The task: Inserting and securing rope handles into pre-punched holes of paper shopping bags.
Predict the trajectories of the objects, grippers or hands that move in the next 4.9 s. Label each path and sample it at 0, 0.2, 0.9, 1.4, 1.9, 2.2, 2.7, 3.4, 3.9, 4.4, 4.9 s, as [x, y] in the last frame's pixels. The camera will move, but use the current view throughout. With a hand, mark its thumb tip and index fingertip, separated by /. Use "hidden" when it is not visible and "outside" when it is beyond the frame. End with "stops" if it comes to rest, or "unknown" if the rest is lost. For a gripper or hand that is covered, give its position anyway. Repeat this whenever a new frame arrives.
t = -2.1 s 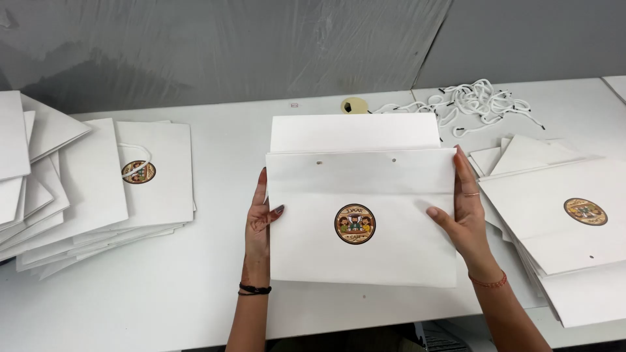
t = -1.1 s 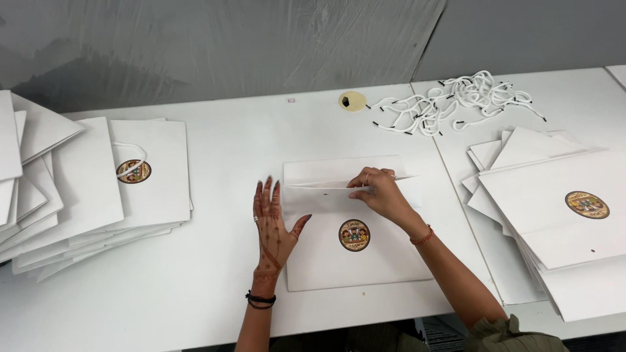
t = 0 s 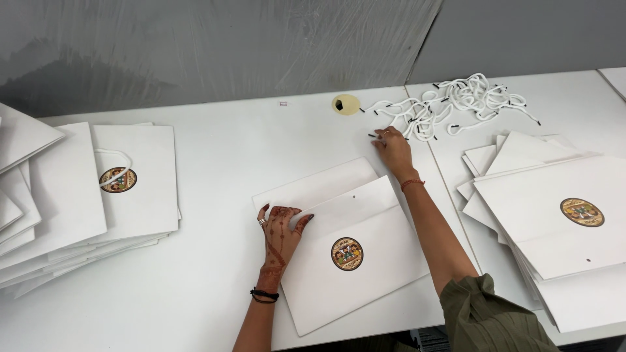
white rope handle with black tips: [399, 127] [397, 128] [438, 133] [371, 244] [366, 244] [368, 243] [356, 248] [354, 241] [358, 244] [349, 259] [355, 288]
left hand: [310, 217]/[300, 216] [310, 217]/[298, 217] [303, 217]/[296, 218] [297, 219]/[299, 218] [300, 223]/[305, 215] [301, 224]/[306, 214] [305, 224]/[305, 216] [304, 216]/[305, 210] [300, 215]/[305, 211] [295, 213]/[302, 209] [292, 213]/[296, 208]
right hand: [374, 143]/[374, 131] [373, 145]/[376, 144] [440, 105]/[440, 106] [309, 225]/[309, 224] [306, 223]/[313, 223] [306, 222]/[310, 204] [312, 204]/[310, 203] [315, 199]/[315, 200] [316, 230]/[322, 227] [318, 253]/[317, 251] [394, 329]/[394, 328]

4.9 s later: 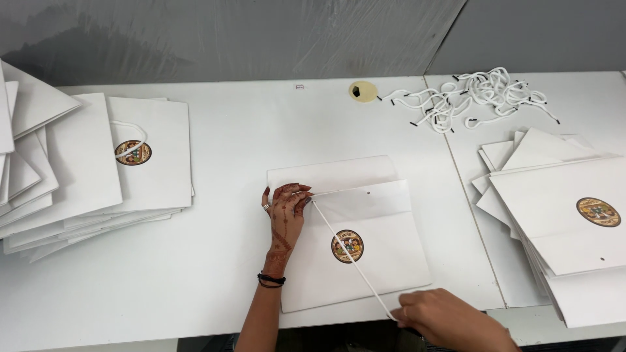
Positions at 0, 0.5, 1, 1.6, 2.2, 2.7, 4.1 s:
white rope handle with black tips: [364, 277] [410, 247] [360, 246] [352, 239] [355, 248] [356, 247] [352, 245]
left hand: [301, 200]/[306, 196] [304, 198]/[306, 197] [307, 196]/[305, 196] [361, 201]/[352, 184] [364, 200]/[357, 189] [366, 199]/[359, 189] [363, 189]/[363, 189]
right hand: [399, 321]/[399, 319] [527, 342]/[510, 292] [427, 260]/[429, 255] [374, 185]/[371, 173] [372, 198]/[372, 191] stops

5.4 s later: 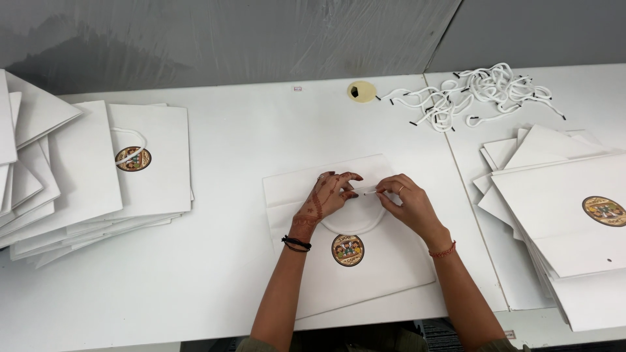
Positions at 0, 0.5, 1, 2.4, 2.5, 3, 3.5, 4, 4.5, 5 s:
white paper bag with round logo: [345, 237] [344, 213] [320, 149] [322, 168] [322, 169] [320, 165] [321, 162] [323, 164] [327, 163] [331, 168]
white rope handle with black tips: [350, 233] [352, 214] [342, 189] [339, 218] [338, 222] [338, 221] [338, 220] [340, 220] [344, 218] [341, 229]
white rope handle with black tips: hidden hidden hidden [436, 124] [436, 125] [448, 119] [430, 191] [433, 203] [427, 186] [374, 209]
left hand: [355, 195]/[360, 180] [349, 176]/[351, 166] [302, 161]/[294, 149] [277, 192]/[273, 198] [277, 193]/[273, 198] [279, 194]/[275, 198] [281, 191]/[276, 195] [281, 193]/[278, 197] [284, 194]/[284, 197] [289, 199]/[291, 198]
right hand: [379, 194]/[381, 189] [386, 175]/[395, 172] [386, 157]/[399, 160] [427, 138]/[434, 129] [423, 139]/[432, 134] [466, 105]/[466, 99] [436, 152]/[437, 146] [397, 177]/[400, 168] [425, 165]/[427, 153] [317, 211]/[321, 208]

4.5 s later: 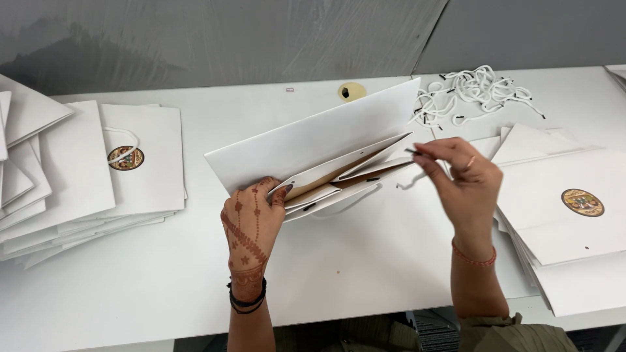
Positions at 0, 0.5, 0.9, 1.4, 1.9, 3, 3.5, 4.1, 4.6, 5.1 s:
white paper bag with round logo: [323, 156] [328, 161] [331, 163] [334, 167] [338, 168] [341, 176] [343, 180] [340, 178] [337, 176] [336, 173]
white rope handle with black tips: [340, 210] [337, 221] hidden hidden hidden [342, 224] hidden hidden hidden hidden
white rope handle with black tips: [421, 176] [369, 200] [358, 214] [347, 216] [340, 217] [331, 216] [328, 219] [315, 219] [315, 220] [310, 189]
left hand: [282, 186]/[281, 190] [287, 192]/[288, 191] [287, 195]/[291, 192] [281, 209]/[296, 191] [290, 204]/[298, 195] [299, 202]/[305, 194] [297, 198]/[300, 196] [287, 201]/[299, 188] [294, 204]/[302, 198] [285, 203]/[296, 192]
right hand: [418, 156]/[420, 144] [314, 202]/[318, 199] [309, 196]/[317, 196] [306, 202]/[304, 184] [308, 203]/[311, 187] [324, 180]/[321, 182] [320, 213]/[338, 203] [322, 217]/[325, 208] [328, 189]/[312, 193] [342, 158]/[337, 157]

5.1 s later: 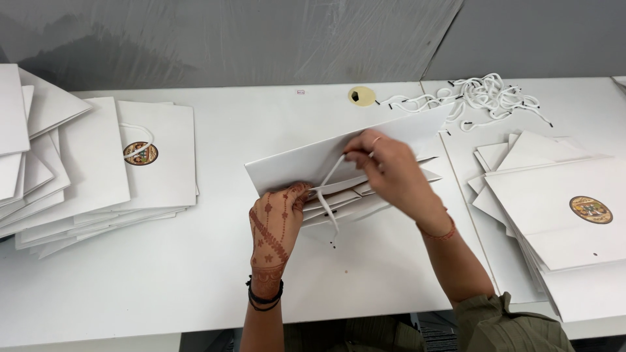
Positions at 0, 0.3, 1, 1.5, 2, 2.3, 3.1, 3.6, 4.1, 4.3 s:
white paper bag with round logo: [347, 171] [346, 171] [344, 172] [345, 176] [342, 174] [342, 174] [340, 174] [338, 173] [333, 168] [332, 166]
white rope handle with black tips: [323, 186] [412, 146] [408, 208] [348, 228] [347, 228] [347, 228] [346, 228] [344, 225] [342, 221] [342, 219]
left hand: [297, 199]/[308, 189] [291, 199]/[305, 184] [292, 195]/[303, 186] [287, 200]/[304, 188] [285, 202]/[302, 187] [285, 203]/[303, 188] [286, 201]/[302, 188] [285, 196]/[299, 186] [287, 189]/[292, 183] [285, 189]/[291, 183]
right hand: [355, 156]/[350, 155] [533, 112]/[518, 118] [570, 197]/[560, 177] [390, 161]/[383, 153] [385, 164]/[381, 157] [383, 166]/[380, 160] [382, 168]/[379, 163] [388, 173]/[375, 168] [375, 170]/[378, 165] [370, 170]/[372, 166]

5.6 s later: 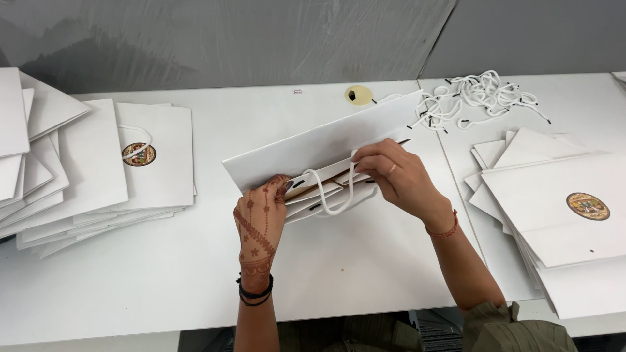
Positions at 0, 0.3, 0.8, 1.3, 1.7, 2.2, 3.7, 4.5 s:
white paper bag with round logo: [325, 161] [325, 161] [318, 156] [310, 151] [305, 144] [309, 122] outside outside
white rope handle with black tips: [350, 206] [350, 206] [342, 203] [332, 199] [339, 203] [366, 246] hidden hidden
white rope handle with black tips: [335, 212] [336, 213] [361, 222] [354, 232] [331, 217] [360, 258] outside outside
left hand: [282, 186]/[286, 180] [281, 187]/[287, 181] [275, 187]/[283, 178] [269, 185]/[274, 175] [264, 181]/[270, 172] [257, 178]/[267, 156] outside [185, 139]/[197, 132]
right hand: [364, 169]/[357, 168] [363, 163]/[348, 165] [368, 226]/[366, 218] [339, 244]/[358, 237] [311, 242]/[318, 222] [338, 262]/[377, 268] [369, 148]/[361, 138] [361, 155]/[354, 158]

